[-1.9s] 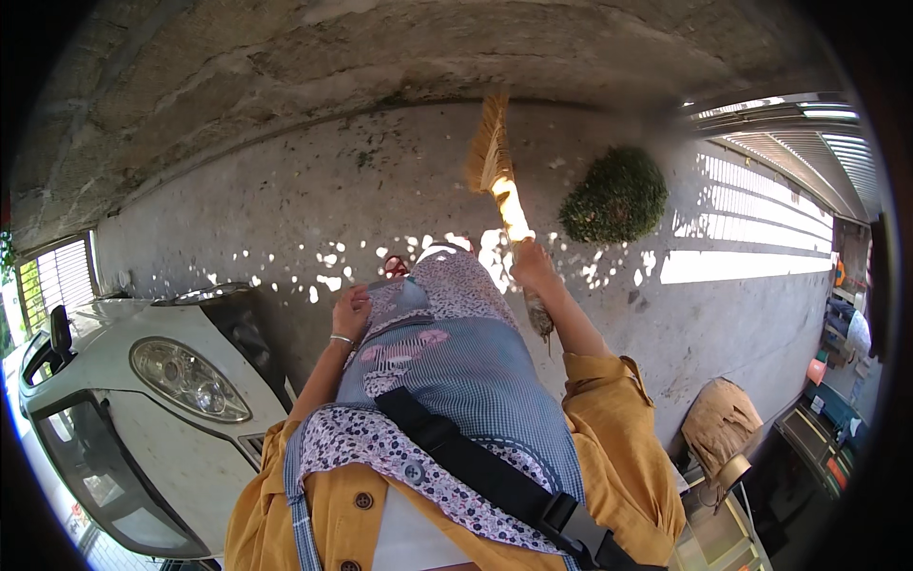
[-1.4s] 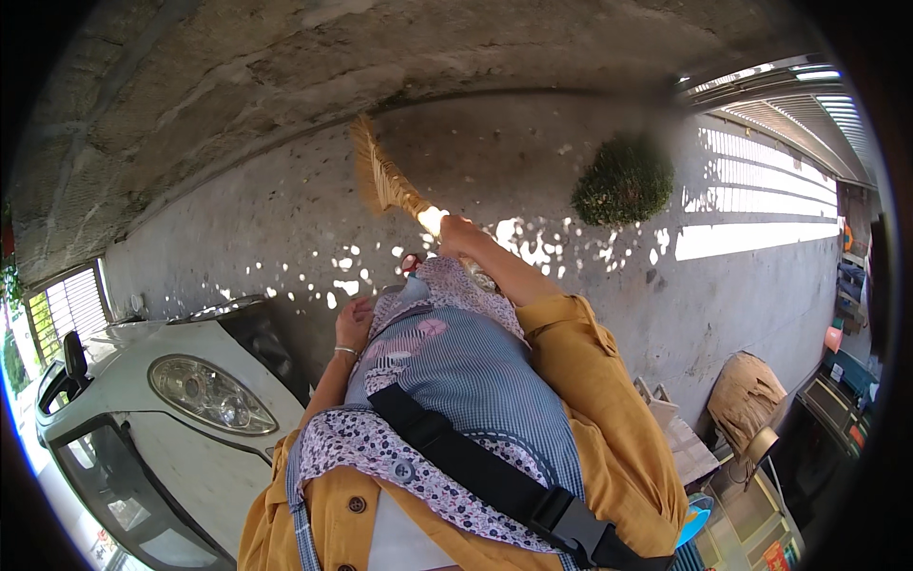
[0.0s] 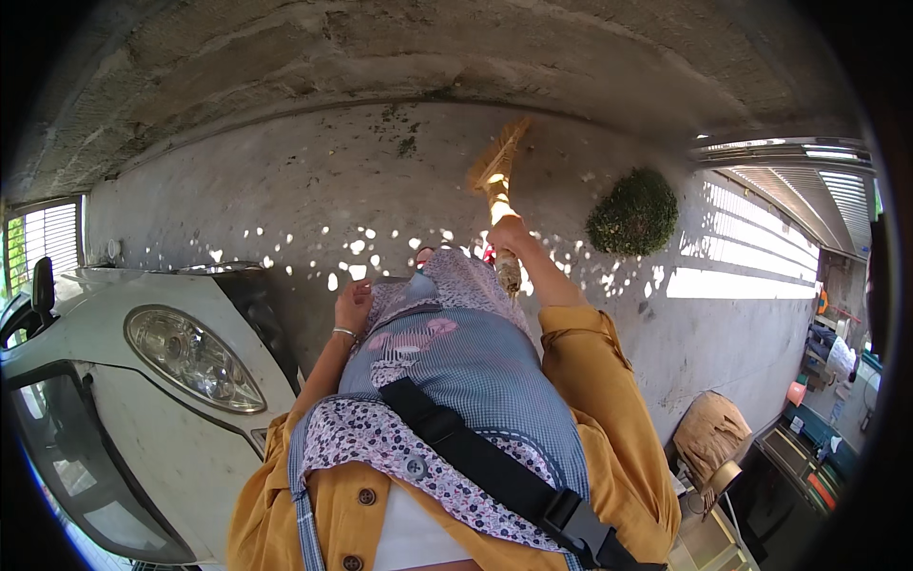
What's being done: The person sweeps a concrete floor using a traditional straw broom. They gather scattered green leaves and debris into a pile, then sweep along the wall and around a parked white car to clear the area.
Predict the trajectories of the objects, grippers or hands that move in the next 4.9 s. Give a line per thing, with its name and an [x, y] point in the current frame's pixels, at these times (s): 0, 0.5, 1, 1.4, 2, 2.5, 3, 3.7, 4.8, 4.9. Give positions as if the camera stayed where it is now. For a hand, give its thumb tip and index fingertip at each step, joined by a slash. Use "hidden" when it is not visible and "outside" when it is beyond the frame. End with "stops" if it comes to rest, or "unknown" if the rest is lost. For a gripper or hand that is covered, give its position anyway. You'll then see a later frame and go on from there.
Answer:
straw broom: [498, 193] [483, 179] [625, 171] [442, 151] [571, 151] [334, 139] [518, 134] [273, 139] [313, 172] [321, 171]
left hand: [369, 296]/[367, 282] [367, 290]/[364, 277] [381, 247]/[379, 232] [365, 260]/[363, 247] [375, 245]/[372, 229] [350, 266]/[345, 252] [374, 250]/[368, 236] [329, 281]/[324, 272] [325, 273]/[322, 263] [327, 272]/[323, 262]
right hand: [488, 240]/[496, 231] [519, 269]/[522, 250] [612, 222]/[630, 208] [487, 225]/[482, 188] [586, 241]/[597, 212] [386, 192]/[378, 166] [556, 226]/[555, 202] [331, 180]/[329, 149] [416, 230]/[408, 179] [428, 236]/[420, 184]

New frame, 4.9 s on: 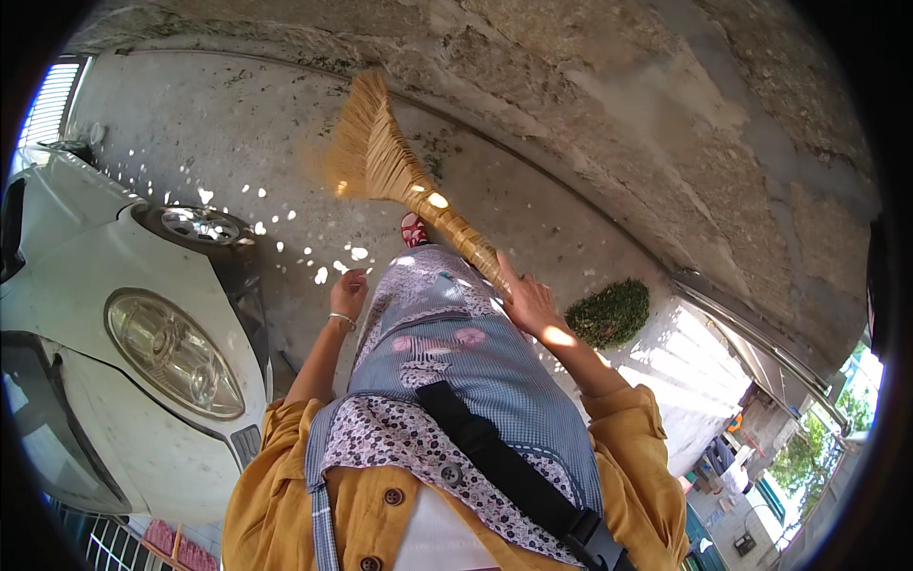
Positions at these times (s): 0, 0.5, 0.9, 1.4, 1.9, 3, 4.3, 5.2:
straw broom: [424, 200] [512, 258] [482, 250] [408, 257] [402, 239] [292, 220] [249, 103] [248, 111]
left hand: [363, 285]/[363, 273] [375, 313]/[374, 303] [365, 346]/[362, 334] [335, 354]/[331, 341] [298, 349]/[295, 338] [287, 351]/[284, 340] [304, 314]/[300, 305] [313, 345]/[310, 338]
right hand: [503, 308]/[510, 261] [528, 344]/[541, 306] [530, 343]/[535, 297] [424, 320]/[436, 284] [403, 306]/[420, 268] [341, 272]/[344, 254] [288, 147]/[290, 136] [259, 149]/[266, 135]

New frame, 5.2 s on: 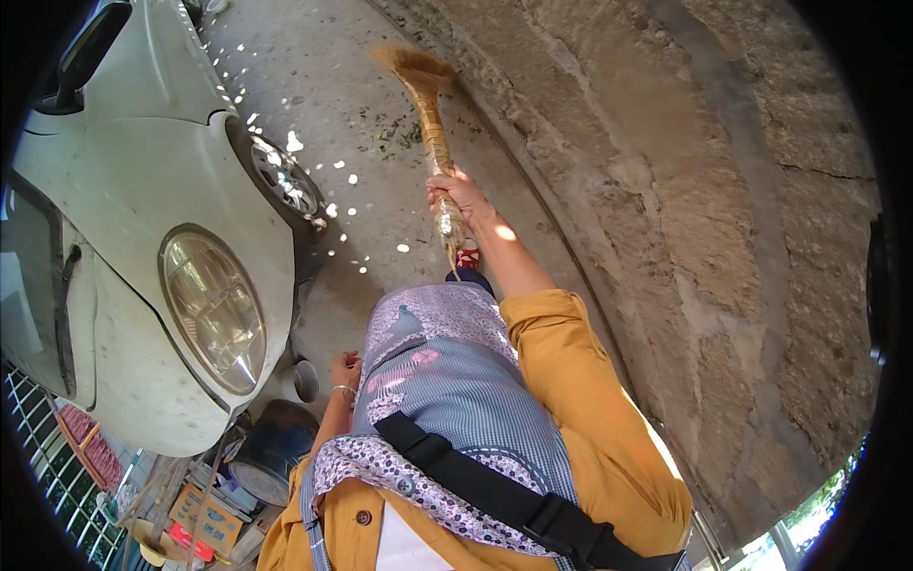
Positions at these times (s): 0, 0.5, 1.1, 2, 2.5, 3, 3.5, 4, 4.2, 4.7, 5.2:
straw broom: [434, 140] [492, 226] [414, 161] [423, 162] [425, 114] [352, 42] [356, 60] [361, 85] [358, 84] [407, 124] [402, 321]
left hand: [358, 360]/[356, 351] [373, 338]/[371, 327] [366, 348]/[363, 339] [363, 315]/[360, 305] [339, 262]/[338, 252] [327, 274]/[327, 266] [334, 273]/[334, 265] [355, 267]/[356, 260] [355, 277]/[354, 270] [427, 351]/[423, 344] [467, 372]/[464, 367]
right hand: [429, 188]/[436, 173] [491, 284]/[494, 274] [440, 242]/[451, 198] [455, 225]/[459, 196] [399, 119]/[405, 124] [360, 89]/[368, 86] [366, 102]/[375, 97] [376, 115]/[382, 111] [402, 131]/[408, 112] [443, 157]/[449, 158] [459, 300]/[461, 283]

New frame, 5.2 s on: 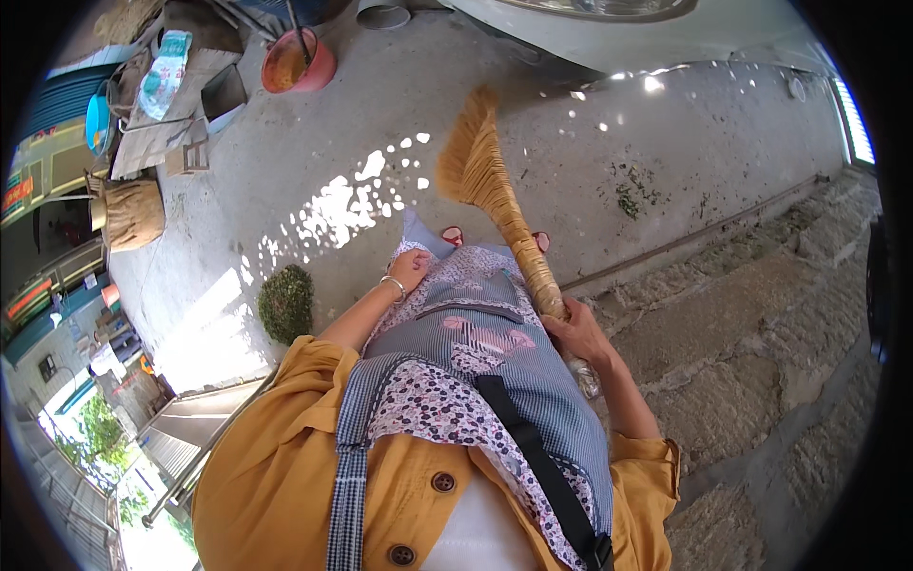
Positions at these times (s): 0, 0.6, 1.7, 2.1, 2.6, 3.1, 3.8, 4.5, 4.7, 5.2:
straw broom: [516, 231] [542, 233] [586, 242] [540, 236] [609, 242] [617, 252] [646, 234] [615, 234] [593, 266] [604, 214]
left hand: [426, 262]/[428, 257] [405, 287]/[408, 283] [419, 254]/[423, 249] [400, 263]/[402, 260] [417, 253]/[419, 245] [447, 246]/[448, 238] [496, 186]/[500, 175] [559, 91]/[567, 94] [565, 120]/[574, 125] [603, 149]/[614, 156]
right hand: [550, 314]/[557, 306] [579, 307]/[592, 279] [586, 288]/[593, 271] [555, 315]/[573, 291] [588, 320]/[611, 298] [623, 342]/[639, 319] [621, 301]/[637, 288] [513, 262]/[537, 274] [525, 279]/[520, 280] [604, 173]/[598, 171]

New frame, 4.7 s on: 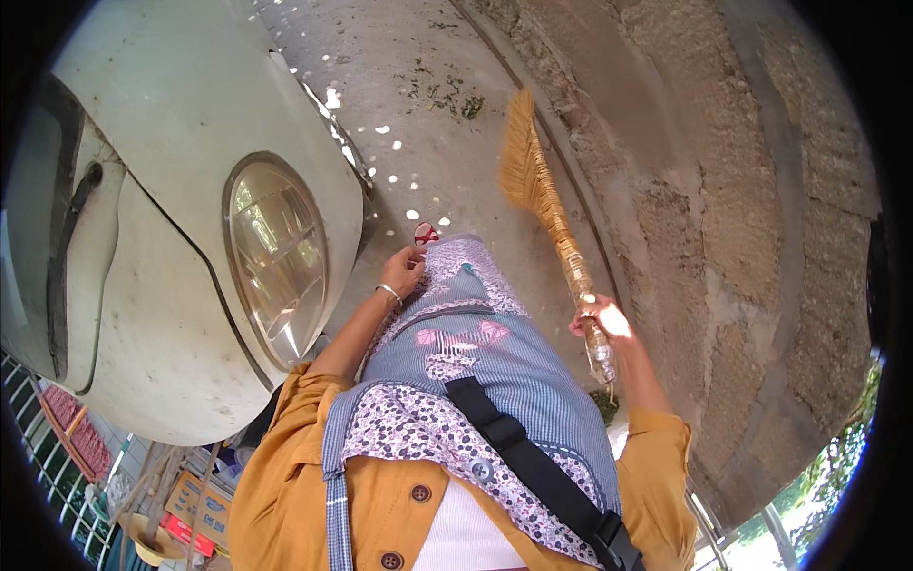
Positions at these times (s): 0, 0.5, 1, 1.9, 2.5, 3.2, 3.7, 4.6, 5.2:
straw broom: [558, 228] [507, 226] [505, 179] [518, 181] [468, 86] [509, 45] [495, 27] outside outside
left hand: [422, 264]/[423, 251] [448, 254]/[449, 237] [417, 260]/[415, 244] [395, 257]/[395, 241] [380, 241]/[377, 228] [457, 155]/[450, 145] [443, 136]/[437, 126] [429, 64]/[423, 59] [448, 53]/[439, 48]
right hand: [577, 309]/[577, 304] [467, 235]/[466, 238] [508, 241]/[517, 211] [506, 222]/[525, 201] [482, 140]/[488, 120] [529, 83]/[531, 65] [513, 58]/[518, 46] outside outside

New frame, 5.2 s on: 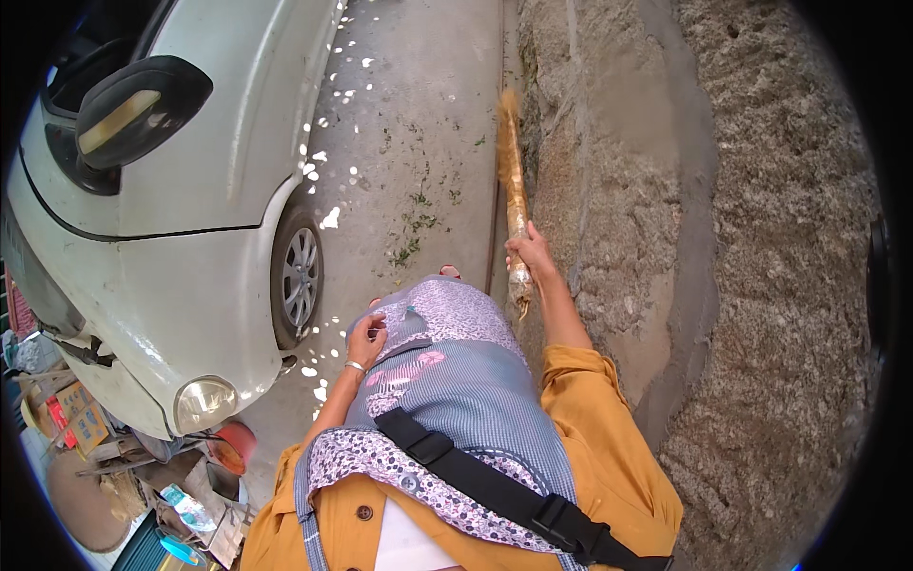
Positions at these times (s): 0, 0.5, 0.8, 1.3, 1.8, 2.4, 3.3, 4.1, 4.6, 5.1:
straw broom: [515, 200] [508, 158] [503, 153] [423, 215] [406, 285] [432, 325] [418, 218] [387, 219] [352, 276] [392, 213]
left hand: [383, 331]/[383, 318] [382, 338]/[380, 324] [383, 342]/[380, 329] [390, 348]/[389, 336] [369, 393]/[366, 380] [357, 422]/[353, 411] [371, 389]/[366, 378] [353, 325]/[362, 310] [294, 326]/[298, 296] [355, 306]/[355, 273]
right hand: [508, 240]/[529, 218] [501, 208]/[519, 185] [502, 184]/[509, 169] [450, 282]/[451, 264] [442, 339]/[446, 312] [485, 374]/[487, 347] [449, 275]/[453, 248] [370, 260]/[383, 254] [313, 280]/[317, 281] [363, 249]/[368, 249]

